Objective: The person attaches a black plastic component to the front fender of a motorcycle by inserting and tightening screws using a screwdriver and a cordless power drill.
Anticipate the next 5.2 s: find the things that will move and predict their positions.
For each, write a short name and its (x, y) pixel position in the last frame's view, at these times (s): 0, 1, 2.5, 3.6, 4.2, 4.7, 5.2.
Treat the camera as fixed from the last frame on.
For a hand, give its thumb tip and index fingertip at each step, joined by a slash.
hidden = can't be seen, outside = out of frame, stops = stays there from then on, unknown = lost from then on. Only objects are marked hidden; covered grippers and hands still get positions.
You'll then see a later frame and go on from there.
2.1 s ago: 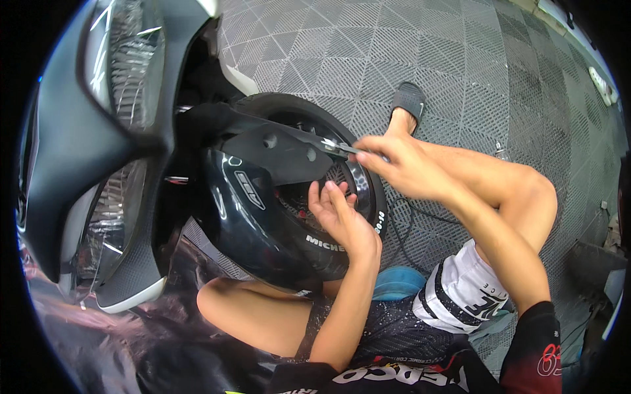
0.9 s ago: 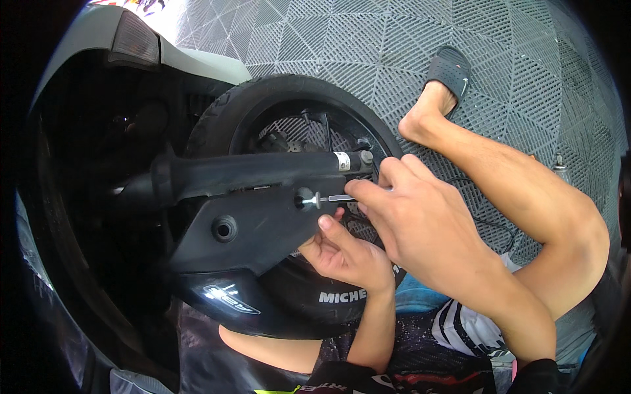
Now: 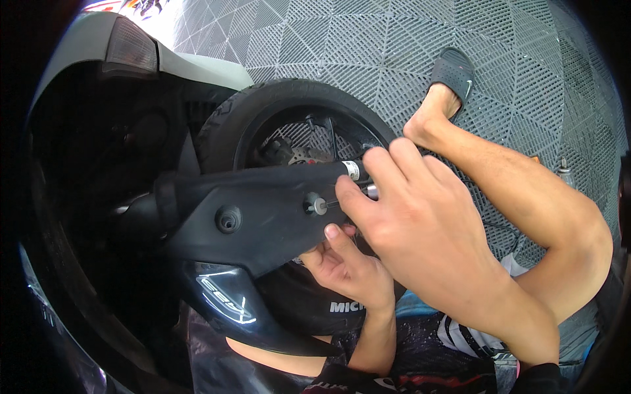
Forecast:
screwdriver with metal collar: (370, 190) (360, 168) hidden (346, 133) (346, 128) (344, 131) (355, 138)
silver screw: (318, 206) (315, 203) (309, 183) (311, 187) (312, 188) (312, 188) (320, 187)
matte black plastic fender side cover: (262, 221) (271, 207) (271, 173) (274, 171) (275, 173) (274, 172) (282, 180)
left hand: (330, 229)/(323, 218) (331, 216)/(334, 214) (318, 185)/(324, 180) (320, 188)/(329, 184) (321, 189)/(328, 182) (321, 187)/(332, 184) (321, 192)/(331, 188)
right hand: (369, 222)/(364, 196) (344, 175)/(362, 157) (322, 144)/(350, 118) (327, 150)/(349, 144) (326, 152)/(343, 120) (322, 155)/(340, 124) (315, 144)/(363, 144)

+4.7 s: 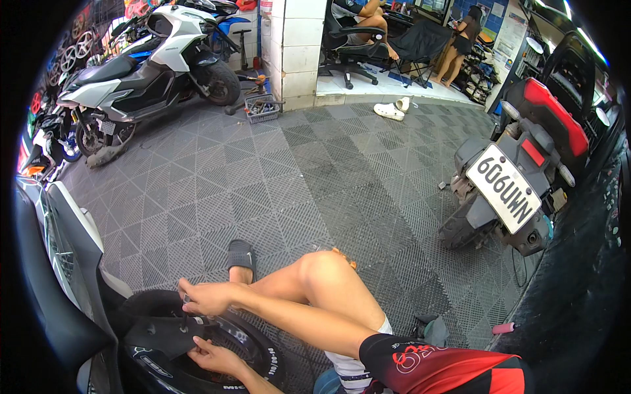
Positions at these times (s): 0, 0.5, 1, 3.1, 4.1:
screwdriver with metal collar: (186, 297) (191, 299) (197, 301) hidden (200, 293)
silver screw: (184, 330) (188, 329) (192, 328) hidden (193, 314)
matte black plastic fender side cover: (166, 336) (171, 338) (173, 333) (175, 332) (183, 318)
left hand: (193, 337)/(200, 340) (193, 339)/(199, 341) (204, 337)/(208, 338) (198, 332)/(208, 337) (203, 328)/(208, 330)
right hand: (180, 306)/(185, 298) (177, 305)/(200, 306) (195, 302)/(203, 295) (193, 302)/(203, 298) (191, 283)/(211, 292)

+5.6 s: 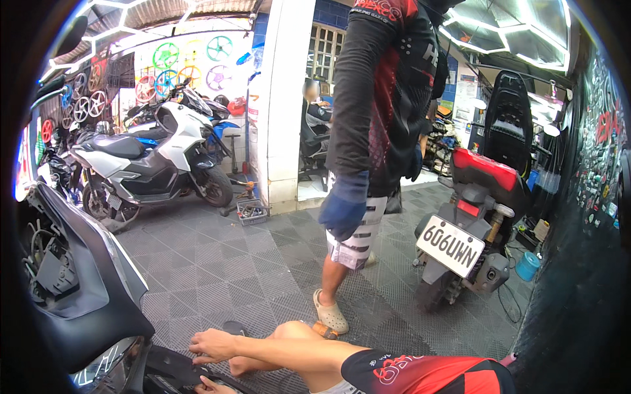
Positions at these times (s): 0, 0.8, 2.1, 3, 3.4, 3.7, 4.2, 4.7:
left hand: (202, 374)/(208, 381) (204, 374)/(209, 382) outside outside unknown
right hand: (198, 359)/(202, 351) (190, 359)/(202, 355) (438, 382)/(437, 373) outside outside outside outside outside

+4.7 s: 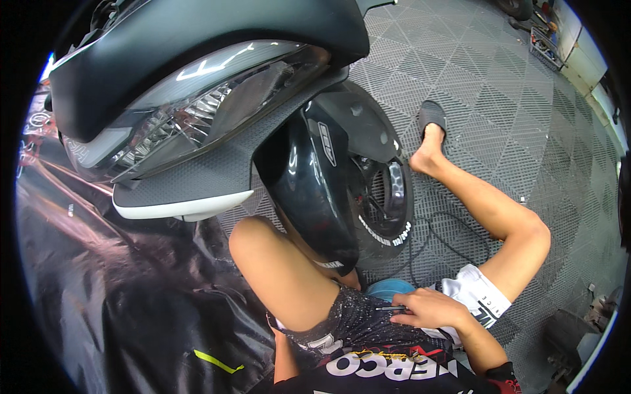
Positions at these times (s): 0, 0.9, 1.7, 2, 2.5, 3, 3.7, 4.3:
screwdriver with metal collar: (400, 310) (400, 296) (443, 235) (407, 136) (375, 111) (370, 106) (382, 102) (393, 99)
silver screw: hidden hidden (409, 205) (387, 128) (358, 111) stops
left hand: (278, 304)/(283, 307) (247, 302)/(248, 296) (401, 201)/(411, 195) (375, 130)/(387, 121) (355, 125)/(365, 107) (357, 142)/(377, 124) (331, 157)/(348, 157) (330, 163)/(348, 155)
right hand: (394, 320)/(400, 310) (394, 303)/(388, 293) (434, 233)/(429, 213) (425, 147)/(419, 136) (400, 121)/(400, 116) (395, 113)/(396, 109) (389, 114)/(382, 105) (389, 95)/(389, 93)

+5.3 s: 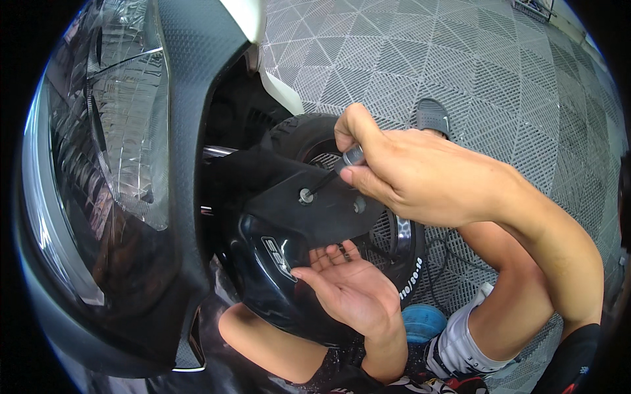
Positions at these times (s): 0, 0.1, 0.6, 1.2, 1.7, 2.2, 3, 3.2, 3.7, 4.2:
left hand: (289, 279)/(315, 249) (289, 279)/(316, 248) (287, 269)/(310, 236) (305, 161)/(324, 133) (296, 149)/(306, 125) (293, 150)/(311, 132) (288, 136)/(299, 123) (288, 133)/(301, 119) (292, 177)/(315, 151) (311, 178)/(327, 155)
right hand: (339, 171)/(360, 152) (340, 166)/(360, 142) (358, 180)/(353, 141) (308, 154)/(347, 129) (324, 144)/(349, 155) (318, 140)/(346, 143) (317, 149)/(340, 141) (309, 141)/(336, 136) (318, 147)/(354, 153) (342, 160)/(367, 153)

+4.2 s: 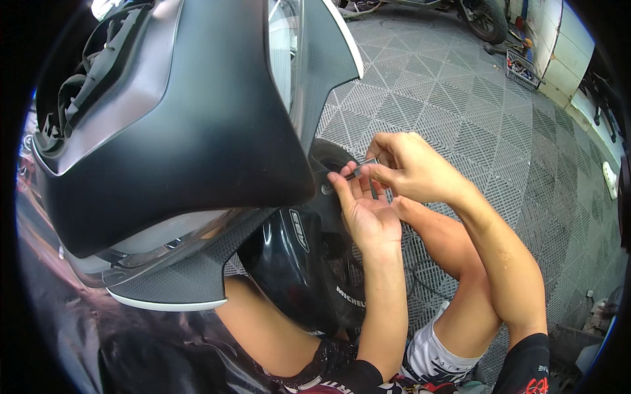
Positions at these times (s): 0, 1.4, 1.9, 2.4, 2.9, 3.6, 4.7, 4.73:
screwdriver with metal collar: (363, 167) hidden hidden hidden (369, 168) (357, 169) (456, 79) (476, 85)
matte black plastic fender side cover: (325, 192) (325, 192) (325, 192) (325, 192) (325, 192) (325, 192) (339, 184) (344, 180)
motorcycle front wheel with glossy black fender: (306, 258) (306, 258) (306, 258) (306, 258) (306, 258) (306, 258) (331, 249) (334, 248)
left hand: (330, 179)/(341, 167) (328, 188)/(340, 171) (337, 183)/(349, 164) (332, 182)/(344, 166) (336, 184)/(345, 168) (416, 324)/(411, 322) (346, 259)/(350, 244) (346, 259)/(348, 244)
right hand: (362, 165)/(375, 167) (347, 167)/(363, 171) (358, 145)/(373, 163) (356, 154)/(376, 167) (355, 175)/(374, 161) (355, 161)/(366, 160) (445, 79)/(469, 100) (470, 85)/(492, 113)

